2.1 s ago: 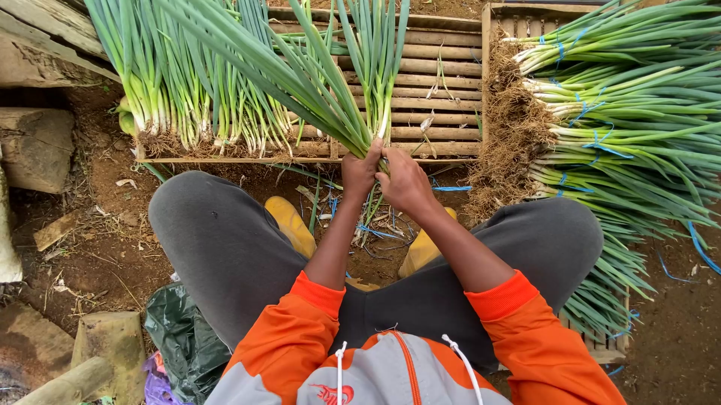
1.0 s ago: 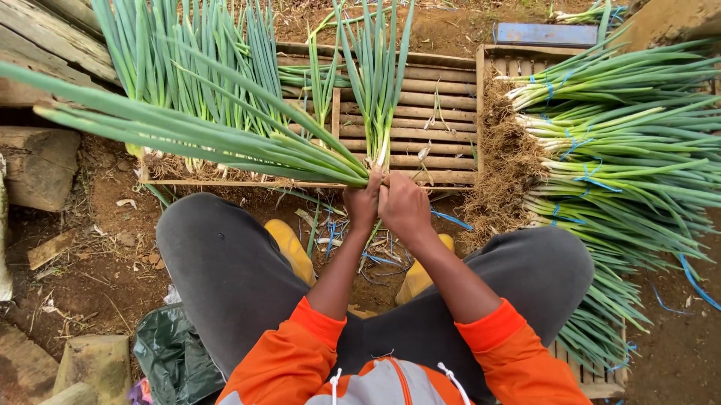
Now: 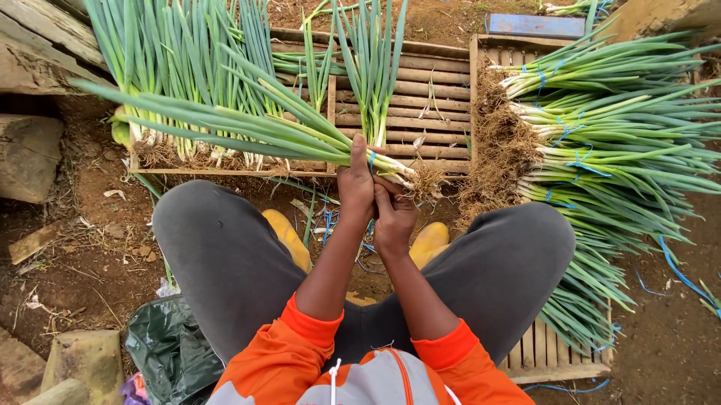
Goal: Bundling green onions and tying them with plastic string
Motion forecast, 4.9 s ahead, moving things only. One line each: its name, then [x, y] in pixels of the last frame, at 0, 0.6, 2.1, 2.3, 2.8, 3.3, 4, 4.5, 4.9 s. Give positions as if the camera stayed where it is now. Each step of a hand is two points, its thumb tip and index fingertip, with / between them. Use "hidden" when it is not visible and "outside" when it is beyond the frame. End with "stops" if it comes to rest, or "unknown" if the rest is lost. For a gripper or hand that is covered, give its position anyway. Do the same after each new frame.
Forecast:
bunch of green onions: [276, 134] [330, 105] [346, 122] [352, 123] [342, 127] [343, 127] [361, 124] stops
blue plastic string: [371, 160] [381, 175] hidden hidden hidden hidden hidden hidden hidden
left hand: [355, 140]/[380, 152] [388, 155]/[385, 168] [364, 188]/[342, 182] [365, 190]/[343, 180] [364, 186]/[348, 184] [359, 181]/[352, 180] [360, 180]/[360, 174] [372, 183]/[377, 180] [378, 187]/[379, 188]
right hand: [379, 185]/[376, 177] [383, 180]/[383, 180] [366, 198]/[365, 200] [366, 196]/[365, 200] [364, 196]/[363, 195] [368, 197]/[366, 197] [371, 188]/[370, 182] [381, 181]/[381, 176] [385, 178]/[389, 173]

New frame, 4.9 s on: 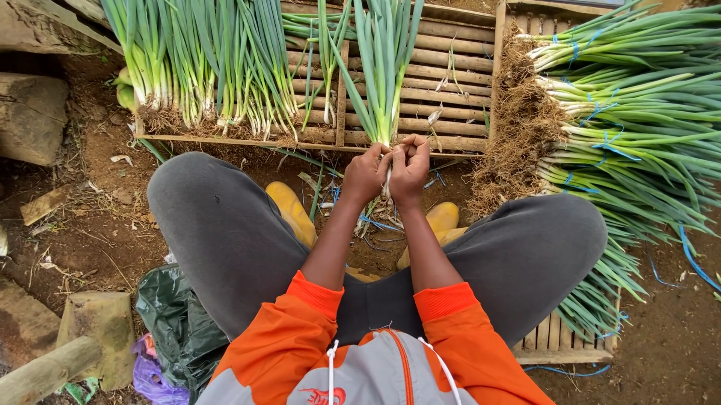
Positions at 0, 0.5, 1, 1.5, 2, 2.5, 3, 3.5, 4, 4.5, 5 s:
blue plastic string: hidden [389, 146] [383, 144] hidden hidden hidden [387, 152] [377, 157] stops
left hand: [390, 156]/[390, 157] [387, 151]/[389, 150] [379, 147]/[384, 139] [386, 149]/[384, 130] [382, 146]/[384, 139] [391, 147]/[384, 130] [381, 161]/[382, 153] [374, 154]/[376, 155] [374, 155]/[378, 156] [375, 150]/[375, 149] [376, 151]/[376, 149]
right hand: [398, 147]/[403, 141] [385, 159]/[382, 154] [387, 150]/[385, 149] [386, 156]/[382, 152] [372, 169]/[371, 172] [372, 163]/[372, 171] [383, 158]/[380, 154] [385, 153]/[382, 152] [385, 151]/[384, 145] [389, 159]/[390, 156] [383, 162]/[387, 159]

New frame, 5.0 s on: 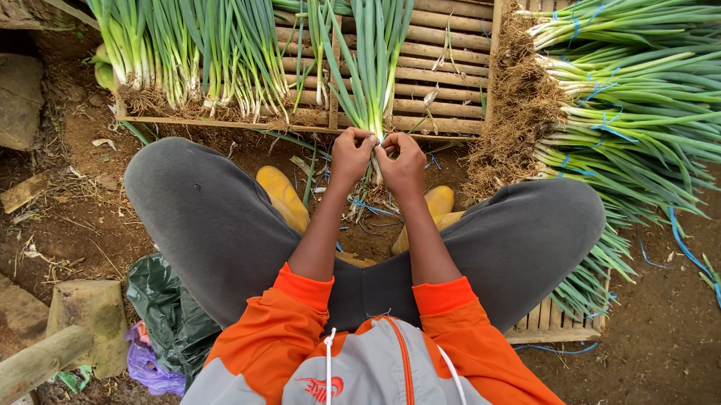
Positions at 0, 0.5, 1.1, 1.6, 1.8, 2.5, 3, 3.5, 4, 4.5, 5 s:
left hand: [372, 139]/[372, 137] [374, 139]/[374, 137] [362, 133]/[361, 132] [359, 140]/[356, 139] [360, 142]/[359, 141] [378, 144]/[376, 143] [386, 151]/[385, 137] [376, 148]/[376, 147] [389, 156]/[383, 152] [389, 152]/[384, 144] [384, 146]/[383, 142]
right hand: [379, 151]/[383, 148] [388, 147]/[387, 154] [396, 142]/[396, 142] [396, 145]/[392, 145] [393, 142]/[392, 143] [383, 150]/[383, 144] [385, 155]/[380, 154] [384, 146]/[384, 145] [390, 148]/[386, 146] [388, 146]/[387, 141] [392, 151]/[401, 144]

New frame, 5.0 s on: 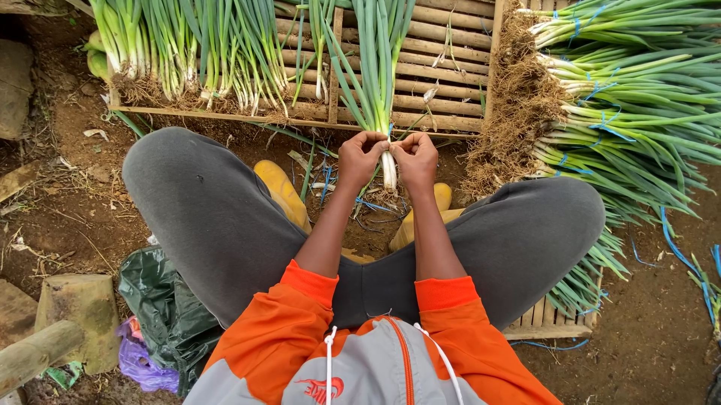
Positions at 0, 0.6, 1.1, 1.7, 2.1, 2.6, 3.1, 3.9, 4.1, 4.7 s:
bunch of green onions: [375, 74] [377, 77] [376, 78] [375, 80] [375, 79] [376, 81] [366, 81] [405, 90] [431, 95] [514, 97]
blue plastic string: [390, 135] [389, 143] [386, 145] [387, 145] [388, 147] [385, 149] [359, 145] [382, 195] [384, 190] [425, 166]
left hand: [386, 144]/[384, 140] [386, 144]/[382, 146] [381, 143]/[382, 146] [384, 143]/[381, 147] [381, 142]/[377, 145] [373, 141]/[373, 144] [387, 139]/[355, 143] [398, 197]/[381, 158] [405, 203]/[370, 156] [433, 189]/[413, 150]
right hand: [393, 149]/[402, 142] [395, 147]/[411, 148] [391, 148]/[391, 145] [392, 150]/[393, 147] [393, 153]/[393, 154] [396, 158]/[393, 156] [397, 149]/[395, 144] [391, 131]/[398, 123] [411, 126]/[418, 117] [519, 115]/[528, 94]

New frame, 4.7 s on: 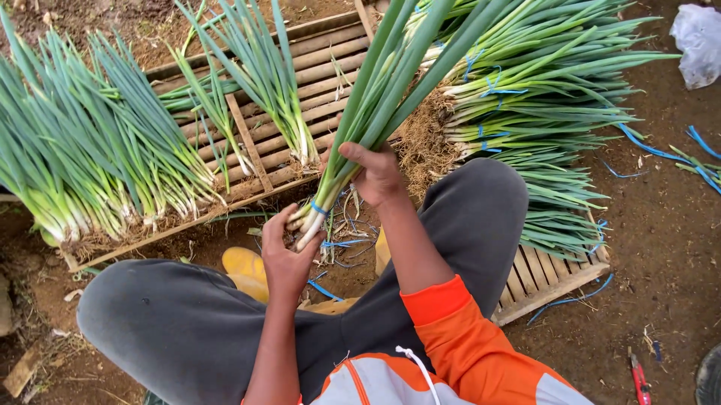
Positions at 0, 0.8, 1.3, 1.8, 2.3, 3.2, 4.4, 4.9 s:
bunch of green onions: [377, 107] [491, 22] [507, 22] [489, 23] [489, 23] [489, 23] hidden hidden
blue plastic string: [319, 209] [412, 58] [439, 48] [437, 42] [437, 42] hidden hidden hidden
left hand: [326, 231]/[294, 204] [394, 81]/[385, 38] [423, 53]/[413, 29] [385, 91]/[381, 72] [293, 237]/[294, 241] [326, 242]/[313, 232] [317, 224]/[316, 215] [284, 213]/[281, 209]
right hand: [338, 149]/[342, 125] outside outside/[551, 1] outside outside [360, 104]/[357, 107] [360, 104]/[355, 101] [358, 104]/[353, 98]

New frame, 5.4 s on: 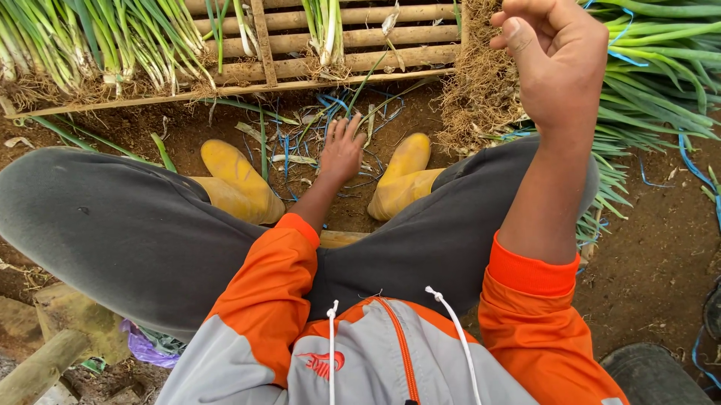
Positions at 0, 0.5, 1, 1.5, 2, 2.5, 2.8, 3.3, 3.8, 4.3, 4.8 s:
blue plastic string: hidden hidden hidden hidden [357, 126] [336, 113] [313, 134] [305, 142] [292, 138] [309, 110] [323, 85]
left hand: [356, 152]/[358, 139] [364, 164]/[365, 142] [364, 156]/[367, 138] [373, 163]/[366, 141] [361, 130]/[361, 129] [334, 126]/[343, 111] [288, 134]/[305, 121] [267, 124]/[277, 110] [292, 121]/[298, 117] [303, 130]/[314, 125] [292, 156]/[302, 160]
right hand: [507, 26]/[506, 10] [512, 28]/[515, 6] [506, 40]/[507, 14] [500, 36]/[502, 11] [470, 32]/[469, 11] [377, 122]/[365, 96] [330, 144]/[325, 153] [313, 128]/[303, 131] [312, 144]/[308, 151] [322, 141]/[322, 152] [363, 102]/[357, 107]

